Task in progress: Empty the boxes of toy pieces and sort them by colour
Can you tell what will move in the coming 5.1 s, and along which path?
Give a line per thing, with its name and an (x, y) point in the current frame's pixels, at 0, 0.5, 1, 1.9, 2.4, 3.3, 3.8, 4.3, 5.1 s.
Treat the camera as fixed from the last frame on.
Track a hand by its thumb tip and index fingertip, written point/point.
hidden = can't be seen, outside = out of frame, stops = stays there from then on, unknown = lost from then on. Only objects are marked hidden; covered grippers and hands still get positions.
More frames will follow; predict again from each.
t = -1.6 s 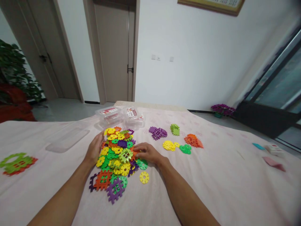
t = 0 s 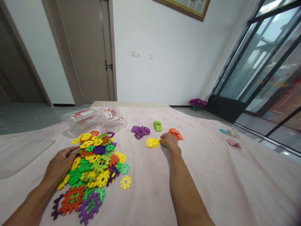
yellow flower disc: (159, 141) (152, 144) hidden hidden hidden hidden hidden hidden hidden
dark purple solid square piece: (99, 150) (99, 150) (99, 150) (99, 150) (99, 150) (99, 150) (111, 149) (133, 131) (130, 134)
left hand: (77, 150)/(78, 147) (77, 149)/(79, 147) (77, 150)/(81, 147) (83, 151)/(86, 147) (84, 139)/(86, 136) (91, 142)/(97, 140) (84, 145)/(91, 143) (85, 146)/(89, 144) (85, 146)/(88, 144)
right hand: (162, 141)/(160, 139) (150, 138)/(149, 136) (118, 153)/(111, 145) (115, 152)/(114, 145) (119, 150)/(115, 144) (133, 137)/(130, 134) (117, 151)/(115, 149) (138, 133)/(138, 129) (109, 164)/(113, 157)

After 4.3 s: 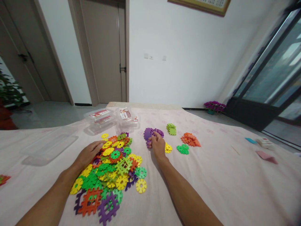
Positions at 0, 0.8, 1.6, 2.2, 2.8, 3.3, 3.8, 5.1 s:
lime green window square piece: (124, 165) (121, 167) (157, 131) (170, 128) (171, 128) (171, 128) hidden hidden
lime green lattice piece: hidden hidden (126, 163) (126, 163) (126, 162) (134, 143) (170, 125) (171, 129)
right hand: (152, 136)/(152, 132) (125, 165)/(128, 158) (159, 131)/(160, 132) (170, 129)/(174, 127) (129, 170)/(130, 158) (137, 143)/(139, 141) (169, 127)/(172, 126) (132, 158)/(133, 155)

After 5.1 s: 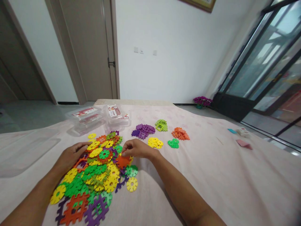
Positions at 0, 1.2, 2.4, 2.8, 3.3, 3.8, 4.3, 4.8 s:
orange solid square piece: (124, 160) (173, 130) (178, 131) hidden hidden hidden hidden hidden
purple toothed piece: hidden (126, 157) (141, 130) (141, 131) hidden hidden hidden hidden
purple square frame piece: hidden hidden (114, 154) (114, 154) (117, 152) (137, 133) stops
dark purple lattice piece: (122, 180) (122, 180) (122, 180) (122, 180) (122, 180) (122, 180) (122, 180) (123, 172)
right hand: (122, 157)/(123, 153) (169, 124)/(168, 121) (140, 134)/(141, 130) (117, 160)/(114, 153) (120, 150)/(120, 151) (139, 133)/(141, 129) (122, 173)/(118, 162) (124, 166)/(121, 162)

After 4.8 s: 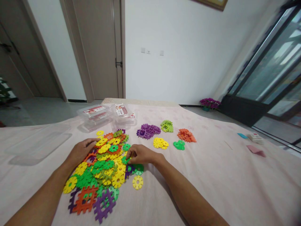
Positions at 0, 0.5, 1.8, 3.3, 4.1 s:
dark purple lattice piece: (129, 169) (129, 164) (144, 134) stops
yellow flower disc: hidden hidden (134, 156) (157, 142) (158, 144)
left hand: (97, 142)/(99, 140) (97, 142)/(99, 140) (97, 142)/(99, 140) (97, 142)/(99, 140) (91, 149)/(94, 142)
right hand: (130, 164)/(128, 160) (132, 169)/(125, 162) (137, 163)/(133, 154) (159, 144)/(158, 138) (137, 160)/(138, 154)

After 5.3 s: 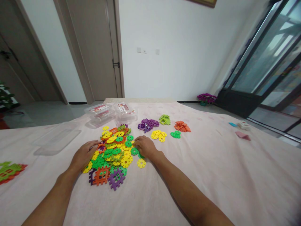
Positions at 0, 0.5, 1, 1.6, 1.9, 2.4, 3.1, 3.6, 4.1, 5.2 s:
yellow flower disc: (134, 144) (138, 144) (154, 134) (156, 134) hidden hidden hidden hidden hidden hidden
yellow flower disc: hidden hidden hidden (125, 158) (128, 145) (132, 146) (133, 146) (133, 146) (133, 146) hidden
lime green square frame piece: hidden hidden hidden hidden hidden (118, 156) (121, 151) (145, 128) (166, 121) (163, 128)
orange window square piece: (102, 176) (102, 176) (102, 176) (102, 176) (102, 176) (102, 176) (102, 176) (102, 176) (102, 176) (113, 154)
dark purple square frame piece: (92, 176) (92, 176) (92, 176) (92, 176) (92, 176) (92, 176) (92, 176) (92, 176) (92, 176) (100, 175)
left hand: (98, 145)/(101, 143) (98, 144)/(101, 143) (98, 145)/(101, 143) (98, 145)/(101, 143) (98, 145)/(101, 143) (98, 144)/(101, 143) (98, 144)/(101, 143) (98, 145)/(101, 143) (98, 145)/(101, 143) (116, 156)/(117, 144)
right hand: (138, 146)/(133, 146) (137, 147)/(138, 142) (153, 133)/(152, 131) (125, 165)/(125, 155) (133, 145)/(133, 146) (133, 148)/(131, 145) (125, 157)/(125, 157) (148, 134)/(147, 133) (167, 121)/(167, 118) (129, 158)/(130, 142)

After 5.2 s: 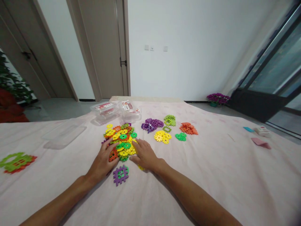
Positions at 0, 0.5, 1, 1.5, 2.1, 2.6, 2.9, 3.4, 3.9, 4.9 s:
lime green solid square piece: hidden (136, 146) (135, 143) (135, 139) (155, 121) (170, 122) (170, 122) hidden hidden hidden
purple lattice piece: (120, 175) (120, 175) (120, 175) (123, 167) (120, 154) stops
orange window square piece: (113, 154) (128, 149) (128, 149) (129, 152) (123, 151) (120, 150) stops
left hand: (118, 155)/(119, 143) (121, 134)/(120, 128) (112, 137)/(112, 132) (127, 170)/(131, 148) (146, 157)/(153, 151) (108, 132)/(110, 129) (98, 135)/(98, 133) (102, 136)/(103, 135) (103, 137)/(106, 136) (103, 137)/(106, 136)
right hand: (130, 158)/(132, 142) (135, 154)/(134, 141) (139, 148)/(137, 140) (138, 138)/(137, 136) (158, 121)/(158, 120) (173, 123)/(172, 120) (169, 128)/(167, 127) (167, 126)/(165, 124) (138, 142)/(137, 138) (160, 127)/(158, 128)

